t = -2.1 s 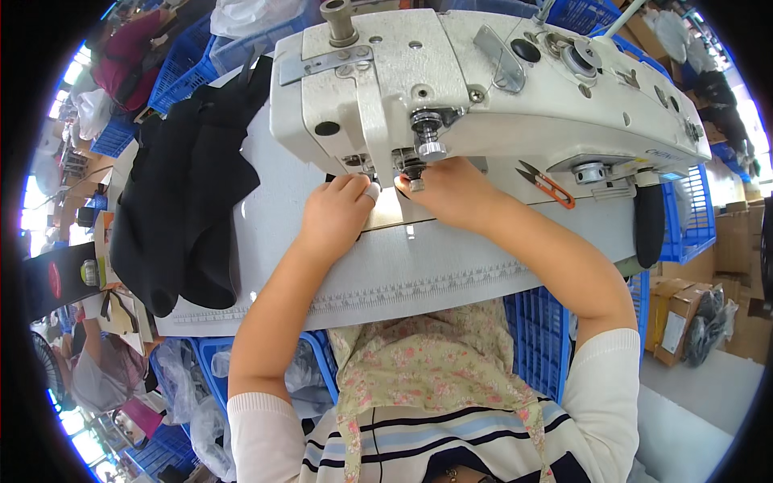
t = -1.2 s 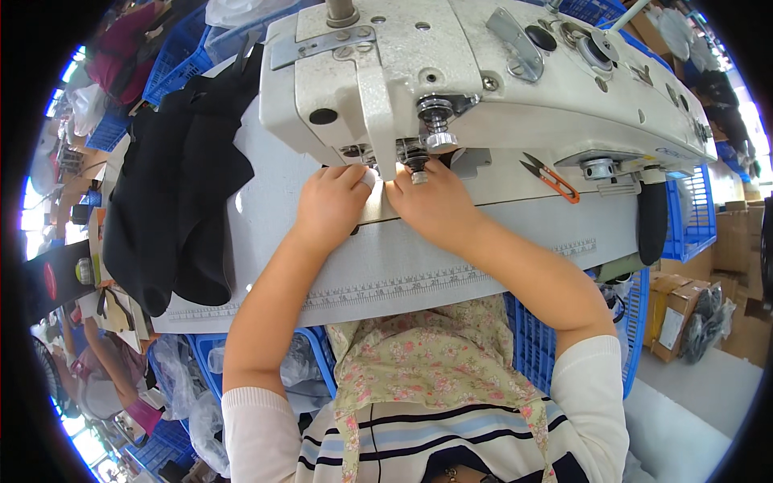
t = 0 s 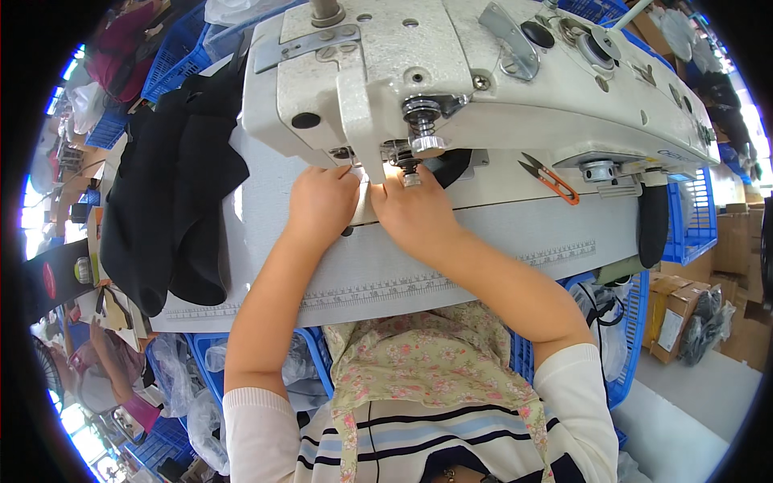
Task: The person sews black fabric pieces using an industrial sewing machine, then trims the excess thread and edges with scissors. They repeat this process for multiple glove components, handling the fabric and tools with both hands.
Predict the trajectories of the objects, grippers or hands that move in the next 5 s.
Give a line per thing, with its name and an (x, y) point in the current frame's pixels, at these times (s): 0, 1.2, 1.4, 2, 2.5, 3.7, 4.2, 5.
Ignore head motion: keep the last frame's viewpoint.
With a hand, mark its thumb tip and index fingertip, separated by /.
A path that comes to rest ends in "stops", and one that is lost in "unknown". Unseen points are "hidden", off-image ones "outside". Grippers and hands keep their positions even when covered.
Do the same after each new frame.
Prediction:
grey and black stitched fabric sock: (449, 167) (440, 165) (446, 162) (348, 177) (356, 174) hidden hidden hidden
left hand: (350, 188)/(348, 189) (351, 181)/(340, 188) (333, 166)/(326, 160) (337, 198)/(339, 195) (355, 210)/(354, 206) (359, 198)/(360, 194) (359, 196)/(360, 190) (352, 193)/(355, 186)
right hand: (387, 203)/(390, 201) (387, 203)/(379, 186) (389, 201)/(388, 192) (415, 189)/(408, 181) (397, 202)/(396, 193) (397, 195)/(399, 191) (400, 195)/(402, 191) (411, 190)/(410, 189)

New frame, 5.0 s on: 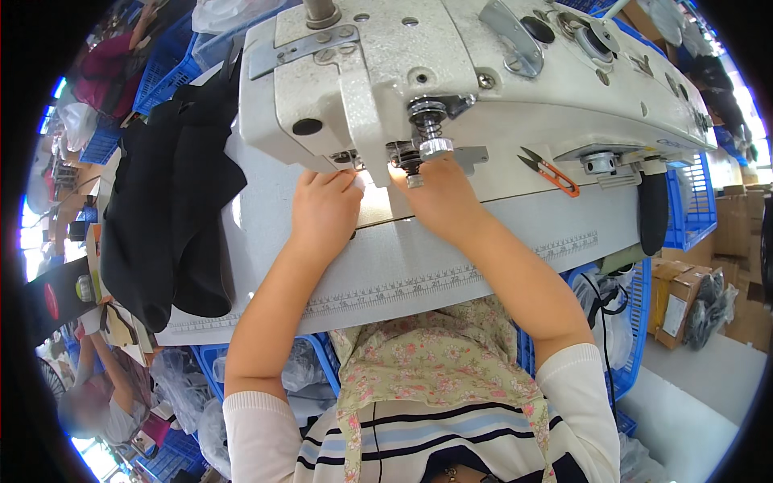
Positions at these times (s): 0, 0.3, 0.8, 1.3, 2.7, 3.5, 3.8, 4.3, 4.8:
grey and black stitched fabric sock: hidden hidden hidden hidden (291, 319) (361, 397) stops
orange thread snips: (551, 173) (551, 173) (551, 173) (551, 173) (545, 187) (388, 407) (386, 408) (386, 409) (391, 402)
left hand: (353, 195)/(355, 188) (350, 190)/(352, 186) (353, 185)/(350, 187) (347, 189)/(348, 187) (247, 329)/(237, 316) (341, 395)/(336, 388) (343, 395)/(337, 390) (345, 395)/(340, 388) (350, 392)/(346, 384)
right hand: (412, 189)/(411, 188) (412, 186)/(410, 185) (410, 187)/(410, 187) (410, 186)/(409, 184) (547, 190)/(550, 178) (390, 392)/(368, 363) (389, 393)/(367, 368) (393, 390)/(372, 369) (402, 380)/(377, 365)

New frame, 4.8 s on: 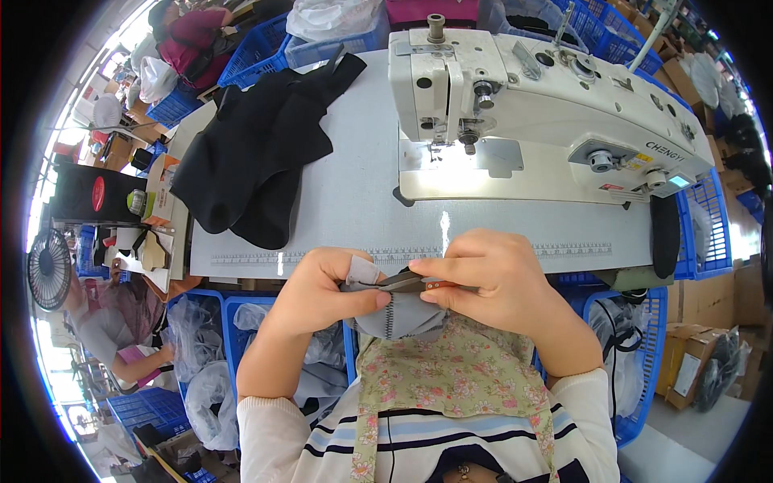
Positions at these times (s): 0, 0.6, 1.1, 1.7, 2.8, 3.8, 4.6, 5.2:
grey and black stitched fabric sock: (399, 310) (399, 306) (401, 308) (396, 291) (416, 287) (412, 286) (417, 291) (388, 254)
orange thread snips: (429, 285) (430, 280) (431, 279) (492, 269) (513, 260) (520, 270) (520, 246) (466, 282)
left hand: (386, 303)/(384, 294) (384, 295)/(390, 280) (386, 297)/(393, 284) (344, 267)/(348, 255) (325, 279)/(359, 258) (296, 268)/(348, 243) (344, 288)/(412, 250) (361, 320)/(378, 243)
right hand: (435, 298)/(420, 267) (439, 296)/(425, 266) (442, 292)/(427, 266) (462, 293)/(479, 275) (488, 277)/(507, 273) (488, 282)/(508, 277) (488, 258)/(505, 248) (442, 311)/(454, 262)

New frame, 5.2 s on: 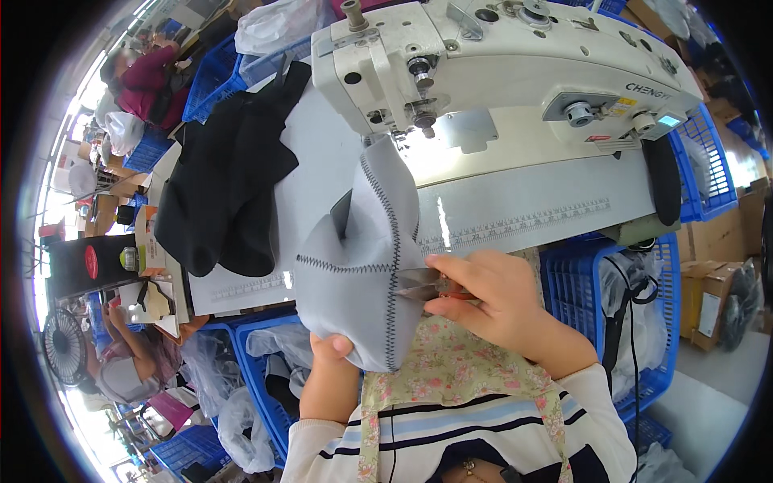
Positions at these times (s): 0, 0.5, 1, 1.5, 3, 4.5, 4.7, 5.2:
grey and black stitched fabric sock: (365, 263) (362, 261) (363, 259) (363, 259) (435, 265) (375, 264) (377, 264) (383, 266)
orange thread snips: (442, 285) (443, 288) (443, 288) (487, 253) (517, 195) (454, 292) (453, 299) (452, 303)
left hand: (347, 338)/(357, 251) (361, 354)/(363, 271) (365, 357)/(365, 274) (313, 320)/(349, 250) (391, 353)/(388, 345) (379, 343)/(386, 316) stops
right hand: (430, 313)/(433, 260) (433, 313)/(435, 266) (433, 308)/(438, 270) (463, 271)/(466, 235) (485, 216)/(493, 186) (456, 307)/(455, 280) (453, 312)/(458, 292) (455, 316)/(459, 299)

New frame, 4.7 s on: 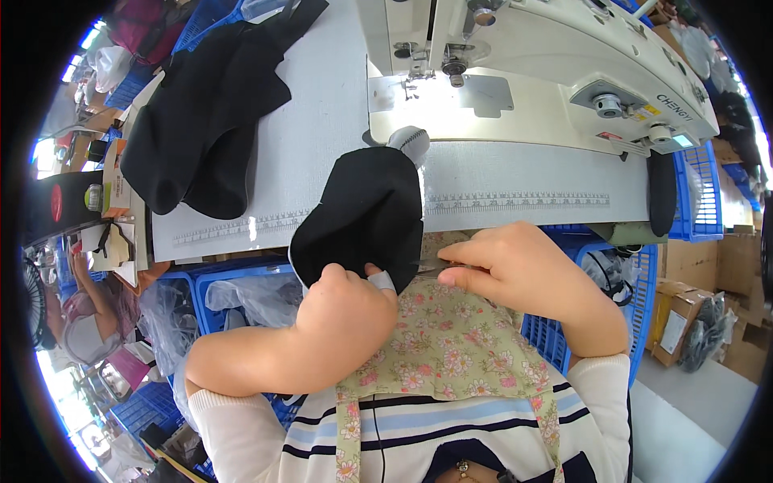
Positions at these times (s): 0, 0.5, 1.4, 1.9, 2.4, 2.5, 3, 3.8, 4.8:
grey and black stitched fabric sock: (365, 217) (369, 221) (382, 238) (382, 234) (372, 183) (374, 187) (421, 211) (388, 198) (411, 210)
orange thread snips: (449, 267) (448, 270) (457, 207) (408, 363) (439, 309) (481, 285) (449, 265) (473, 281) (469, 274)
left hand: (357, 306)/(369, 277) (360, 310)/(371, 280) (377, 315)/(386, 291) (427, 236)/(434, 174) (392, 260)/(401, 227) (392, 264)/(402, 232) (364, 274)/(429, 235) (397, 267)/(405, 243) (406, 262)/(419, 242)
right hand: (450, 281)/(453, 260) (450, 286)/(453, 268) (412, 226)/(438, 208) (405, 321)/(409, 324) (426, 351)/(429, 294) (434, 331)/(449, 267) (431, 247)/(427, 236) (462, 299)/(470, 249) (455, 294)/(456, 256)

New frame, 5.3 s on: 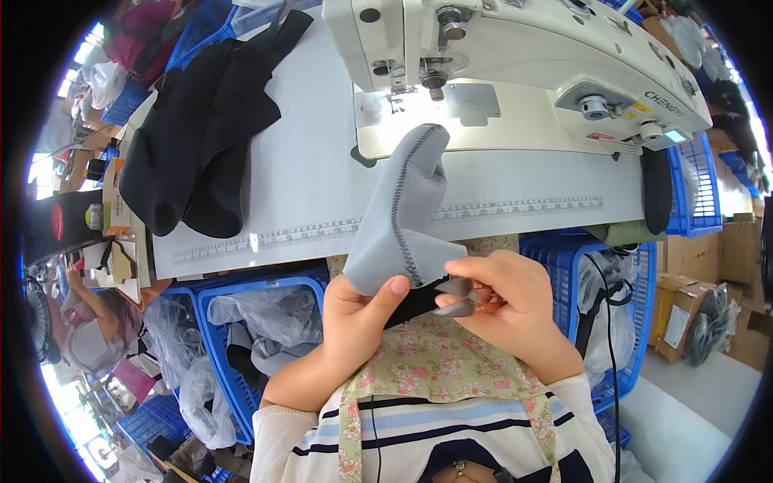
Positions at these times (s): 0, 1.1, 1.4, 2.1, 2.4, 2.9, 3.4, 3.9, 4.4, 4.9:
grey and black stitched fabric sock: (402, 223) (296, 360) stops
orange thread snips: (472, 296) (458, 283) (470, 252) (596, 164) stops
black and grey split-toe fabric piece: (197, 123) (197, 123) (197, 123) (115, 212) (204, 214) (307, 202) (331, 231) (361, 227) (374, 225) (379, 223)
black oval fabric sole piece: (657, 191) (657, 191) (657, 191) (667, 162) (657, 171) (668, 150) (527, 169) (502, 129) (495, 117) (494, 111)
left hand: (400, 282)/(410, 266) (242, 359)/(232, 357) (182, 210)/(169, 161) (119, 263)/(82, 237) (105, 242)/(110, 205) (342, 273)/(350, 249) (366, 185)/(357, 142) (376, 160)/(383, 139) (392, 167)/(399, 136) (395, 158)/(403, 126)
right hand: (451, 306)/(449, 274) (448, 309)/(449, 287) (455, 271)/(448, 241) (648, 170)/(654, 168) (661, 176)/(661, 172) (620, 220)/(628, 202) (473, 197)/(467, 169) (434, 152)/(430, 132) (433, 147)/(430, 137) (433, 142)/(436, 138)

